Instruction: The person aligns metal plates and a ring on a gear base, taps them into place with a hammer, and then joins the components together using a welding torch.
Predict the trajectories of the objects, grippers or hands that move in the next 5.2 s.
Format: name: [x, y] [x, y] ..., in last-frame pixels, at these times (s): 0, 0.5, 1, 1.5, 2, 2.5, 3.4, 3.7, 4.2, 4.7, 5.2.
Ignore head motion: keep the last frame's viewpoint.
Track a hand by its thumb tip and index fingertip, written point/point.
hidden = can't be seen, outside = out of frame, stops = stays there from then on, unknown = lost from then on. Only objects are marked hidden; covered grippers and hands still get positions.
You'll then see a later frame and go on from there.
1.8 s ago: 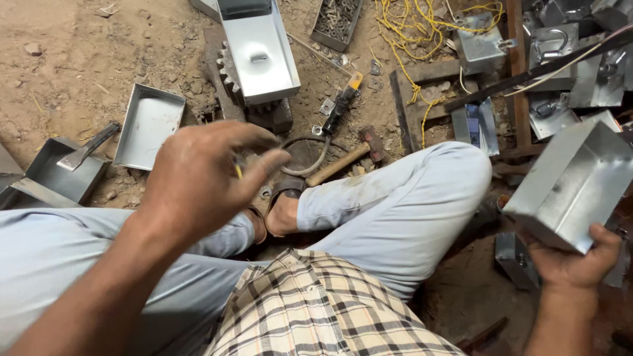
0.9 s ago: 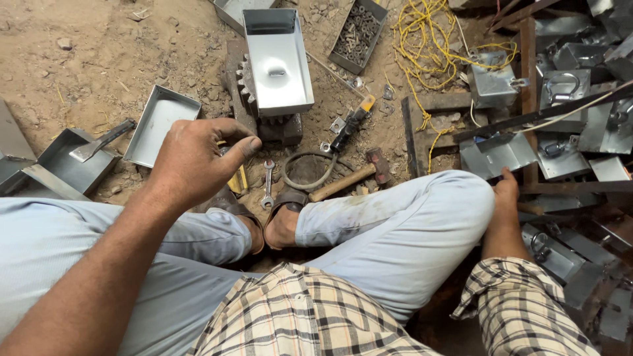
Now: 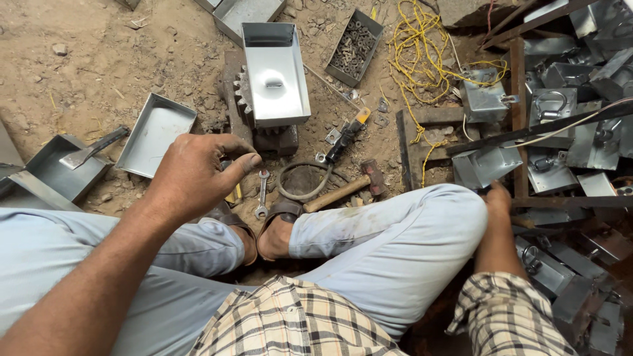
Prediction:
deep galvanized metal box: [487, 164] [484, 162] [484, 162] [484, 162] [489, 158] [491, 160] [507, 169] [500, 171] [495, 171] [490, 168] [480, 165]
left hand: [256, 161]/[250, 157] [261, 163]/[261, 155] [216, 132]/[235, 133] [253, 140]/[262, 141] [249, 131]/[256, 131] [242, 131]/[249, 129] [242, 135]/[248, 133] [246, 137]/[252, 135] [247, 138]/[252, 135] [243, 135]/[250, 133] [240, 132]/[246, 126]
right hand: [495, 170]/[492, 168] [412, 179]/[407, 157] [259, 195]/[263, 160] [289, 205]/[283, 163] [478, 162]/[496, 159] [466, 151]/[472, 155] [489, 182]/[481, 182] [485, 184]/[479, 184] [483, 182]/[478, 182] [490, 184]/[485, 185] [430, 165]/[433, 148]

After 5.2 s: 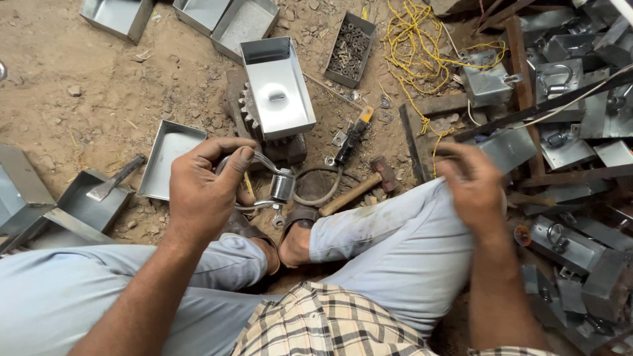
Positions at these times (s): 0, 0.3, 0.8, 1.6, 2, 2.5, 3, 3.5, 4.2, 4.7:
steel ring shackle with bracket: [265, 180] [268, 188] [275, 190] [260, 174] [274, 174] [264, 174] [266, 183] [244, 163] [245, 156] [260, 68]
left hand: [250, 153]/[254, 146] [256, 161]/[259, 153] [261, 161]/[266, 181] [216, 142]/[238, 160] [262, 165]/[258, 165] [227, 145]/[241, 164] [237, 144]/[245, 168] [180, 133]/[208, 152] [185, 131]/[208, 146] [216, 18]/[235, 48]
right hand: [440, 164]/[441, 146] [290, 228]/[278, 159] [274, 227]/[277, 180] [295, 184]/[291, 171] [292, 186]/[292, 184] [304, 175]/[296, 179] [299, 175]/[294, 184] [298, 168]/[282, 157] [301, 163]/[292, 163] [308, 138]/[304, 135]

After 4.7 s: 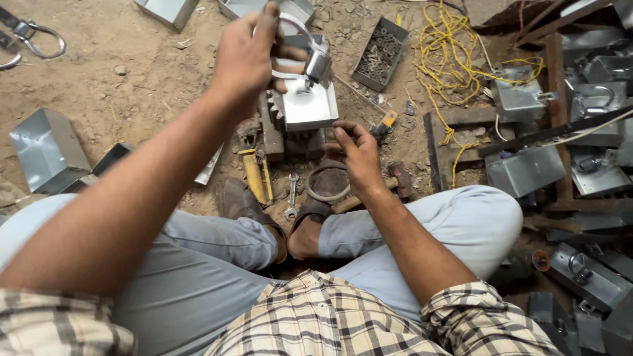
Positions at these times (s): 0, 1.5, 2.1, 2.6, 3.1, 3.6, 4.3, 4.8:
steel ring shackle with bracket: [302, 55] [294, 51] [299, 52] [298, 52] [296, 51] [295, 52] [282, 54] hidden
left hand: [268, 7]/[281, 36] [308, 19]/[296, 20] [315, 21]/[300, 23] [312, 20]/[300, 23] [310, 20]/[298, 25] [309, 21]/[296, 24] [311, 27]/[302, 23] unknown
right hand: [338, 129]/[334, 126] [461, 140]/[458, 133] [506, 163]/[544, 167] [502, 159]/[541, 165] [502, 164]/[537, 165] [530, 163]/[565, 166] [360, 131]/[371, 125] [381, 130]/[385, 132]

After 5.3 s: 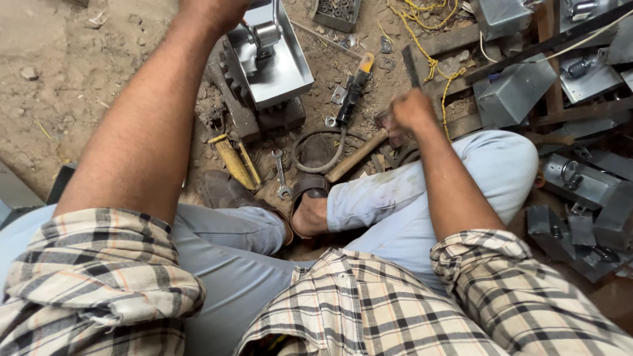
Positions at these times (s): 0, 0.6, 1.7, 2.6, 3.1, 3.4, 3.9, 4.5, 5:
steel ring shackle with bracket: hidden [265, 30] [262, 17] [180, 144] [205, 160] stops
shiny metal box with slot: [274, 59] [274, 59] [274, 59] [274, 59] [274, 59] [293, 64] [362, 98] [345, 170] [304, 111]
wooden-handled hammer: [368, 148] [375, 144] [402, 160] [389, 163] [388, 162] [391, 164] [384, 158] stops
right hand: [391, 103]/[390, 112] [360, 144]/[365, 151] [385, 157]/[391, 161] [375, 161]/[379, 166] [375, 160]/[375, 165] [378, 161]/[377, 164] [371, 157]/[378, 165] [369, 159]/[369, 164] [367, 165]/[367, 166]

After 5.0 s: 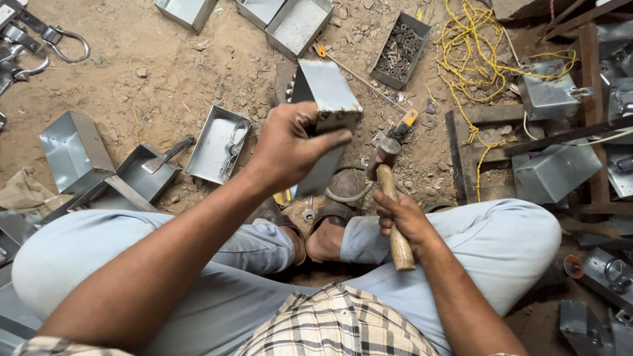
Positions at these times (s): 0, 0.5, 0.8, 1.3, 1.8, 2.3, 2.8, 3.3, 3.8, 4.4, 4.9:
shiny metal box with slot: [324, 121] [308, 71] [313, 68] [312, 64] [316, 66] [309, 69] [316, 71] [312, 67] stops
wooden-handled hammer: [390, 193] [389, 187] [392, 120] [383, 122] [385, 116] [360, 138] [376, 121] [368, 129] [374, 123] [387, 114] [379, 115]
left hand: [348, 138]/[348, 131] [330, 100]/[329, 95] [329, 105]/[321, 108] [332, 105]/[323, 112] [332, 106]/[324, 111] [332, 107]/[324, 113] [329, 109]/[323, 112] [330, 109]/[324, 113] [329, 104]/[320, 108] [328, 109]/[322, 111] [327, 107]/[317, 107]
right hand: [376, 194]/[377, 196] [380, 199]/[377, 199] [393, 141]/[379, 150] [381, 125]/[378, 145] [384, 125]/[376, 143] [360, 137]/[355, 151] [374, 128]/[366, 145] [367, 127]/[364, 146] [369, 128]/[367, 145] [390, 114]/[377, 137] [380, 114]/[373, 141]

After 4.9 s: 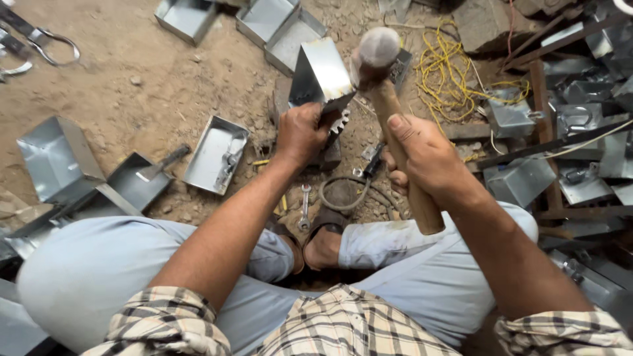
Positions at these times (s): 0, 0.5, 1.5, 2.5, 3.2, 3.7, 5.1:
shiny metal box with slot: [321, 78] [318, 67] [324, 99] stops
wooden-handled hammer: [394, 121] [363, 140] [405, 173] [408, 117] [392, 121] [401, 115] [410, 114]
left hand: [335, 116]/[324, 115] [340, 112]/[332, 113] [309, 66]/[305, 72] [344, 48]/[334, 60] stops
right hand: [395, 119]/[386, 144] [366, 138]/[361, 153] [407, 170]/[391, 181] [398, 101]/[391, 130] [384, 99]/[384, 130] [392, 89]/[391, 121] [409, 87]/[399, 119]

